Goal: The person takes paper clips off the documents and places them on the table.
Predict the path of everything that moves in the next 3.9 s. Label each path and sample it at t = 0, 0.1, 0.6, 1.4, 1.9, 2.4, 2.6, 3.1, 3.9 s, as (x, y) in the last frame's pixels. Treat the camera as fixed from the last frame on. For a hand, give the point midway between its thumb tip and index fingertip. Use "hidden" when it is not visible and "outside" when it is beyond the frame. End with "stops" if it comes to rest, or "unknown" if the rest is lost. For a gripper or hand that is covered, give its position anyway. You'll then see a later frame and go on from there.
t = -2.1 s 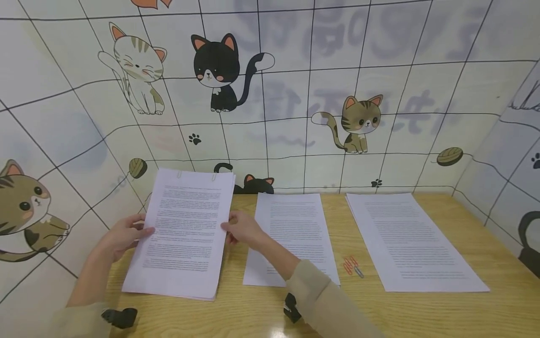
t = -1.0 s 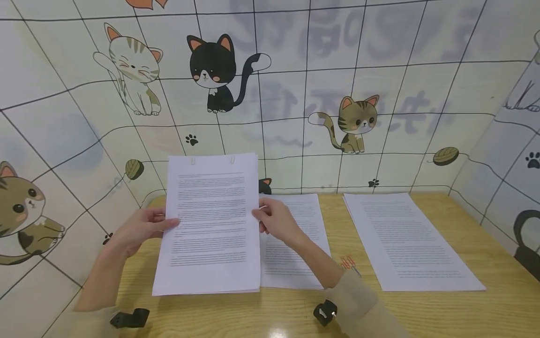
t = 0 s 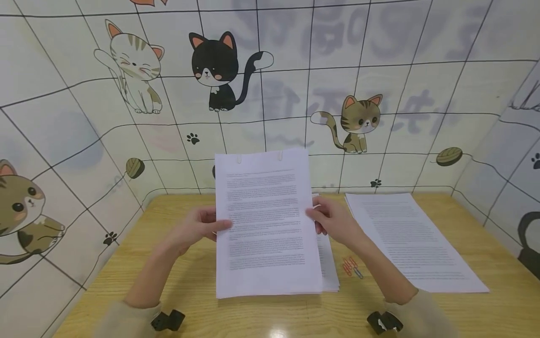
stack of printed pages: (267, 223) (273, 223) (289, 227) (293, 234) (291, 241) (292, 246) (292, 247) (292, 243) (284, 231)
yellow paper clip: (279, 156) (285, 156) (307, 158) (321, 169) (335, 188) (336, 193) (337, 193) (355, 182) (360, 187)
yellow paper clip: (239, 160) (244, 160) (263, 158) (271, 167) (284, 180) (289, 185) (289, 184) (280, 177) (264, 167)
left hand: (235, 222) (241, 223) (256, 226) (260, 231) (261, 231) (262, 232) (263, 233) (259, 231) (252, 226)
right hand: (310, 214) (316, 216) (334, 221) (347, 190) (350, 187) (348, 190) (349, 190) (363, 180) (368, 184)

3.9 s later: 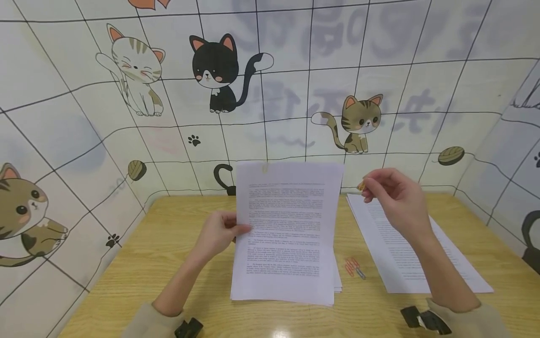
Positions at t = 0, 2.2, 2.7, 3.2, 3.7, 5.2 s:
yellow paper clip: (361, 187) (355, 264) (352, 270) (356, 266) stops
yellow paper clip: (265, 168) (254, 161) (254, 161) (254, 161) (255, 161) (264, 166)
right hand: (369, 184) (358, 264) (357, 273) (359, 257) (363, 229) (339, 188)

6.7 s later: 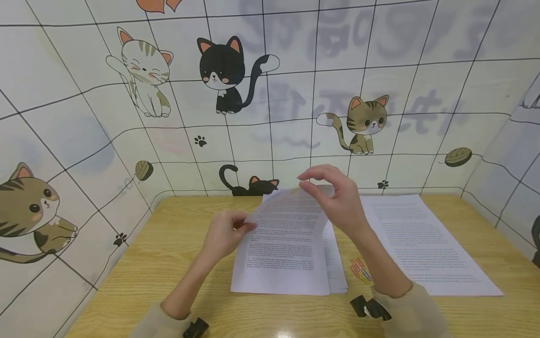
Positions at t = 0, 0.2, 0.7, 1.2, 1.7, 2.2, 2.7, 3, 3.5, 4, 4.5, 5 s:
stack of printed pages: (284, 239) (284, 242) (285, 242) (285, 242) (286, 243) (285, 235) (284, 230) stops
yellow paper clip: (296, 190) (296, 193) (295, 191) (295, 190) (307, 178) (316, 178) (326, 192) (336, 199) (346, 217) (358, 236) (365, 256) (369, 265)
right hand: (305, 182) (304, 186) (304, 188) (304, 188) (314, 178) (323, 175) (332, 189) (341, 197) (350, 216) (361, 234) (367, 254) (371, 262)

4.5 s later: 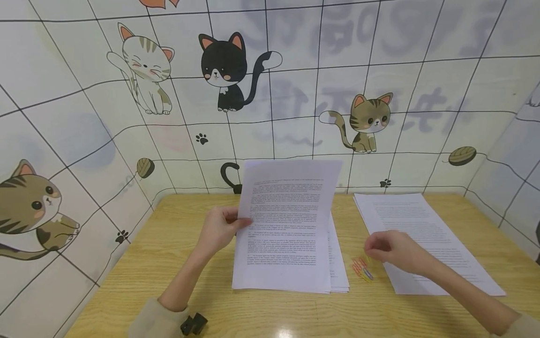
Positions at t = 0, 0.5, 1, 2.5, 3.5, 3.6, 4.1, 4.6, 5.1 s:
stack of printed pages: (284, 226) (284, 226) (285, 226) (285, 224) (285, 222) (284, 219) (280, 213) (266, 208) (248, 207)
yellow paper clip: (367, 255) (371, 265) stops
left hand: (254, 220) (254, 220) (254, 219) (254, 219) (253, 218) (253, 218) (246, 212) (232, 208) (216, 204)
right hand: (369, 254) (373, 261) (372, 260) (345, 217) (331, 219) (331, 219) (325, 210) (312, 205) (292, 203)

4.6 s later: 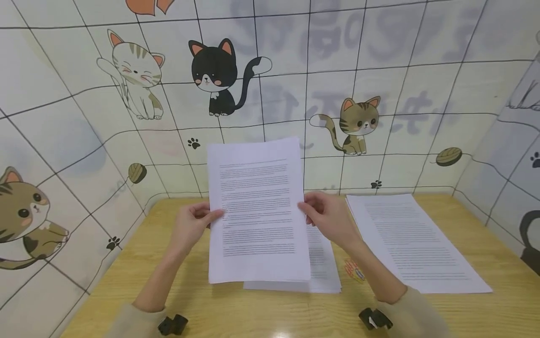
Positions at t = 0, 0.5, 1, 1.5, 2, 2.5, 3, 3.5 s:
stack of printed pages: (257, 210) (240, 210) (224, 215) (212, 221) (200, 229) (194, 236) (193, 242) (192, 242)
left hand: (224, 211) (209, 208) (195, 209) (184, 213) (175, 218) (170, 222) (166, 231) (165, 234)
right hand: (303, 206) (284, 205) (267, 208) (253, 215) (242, 224) (238, 233) stops

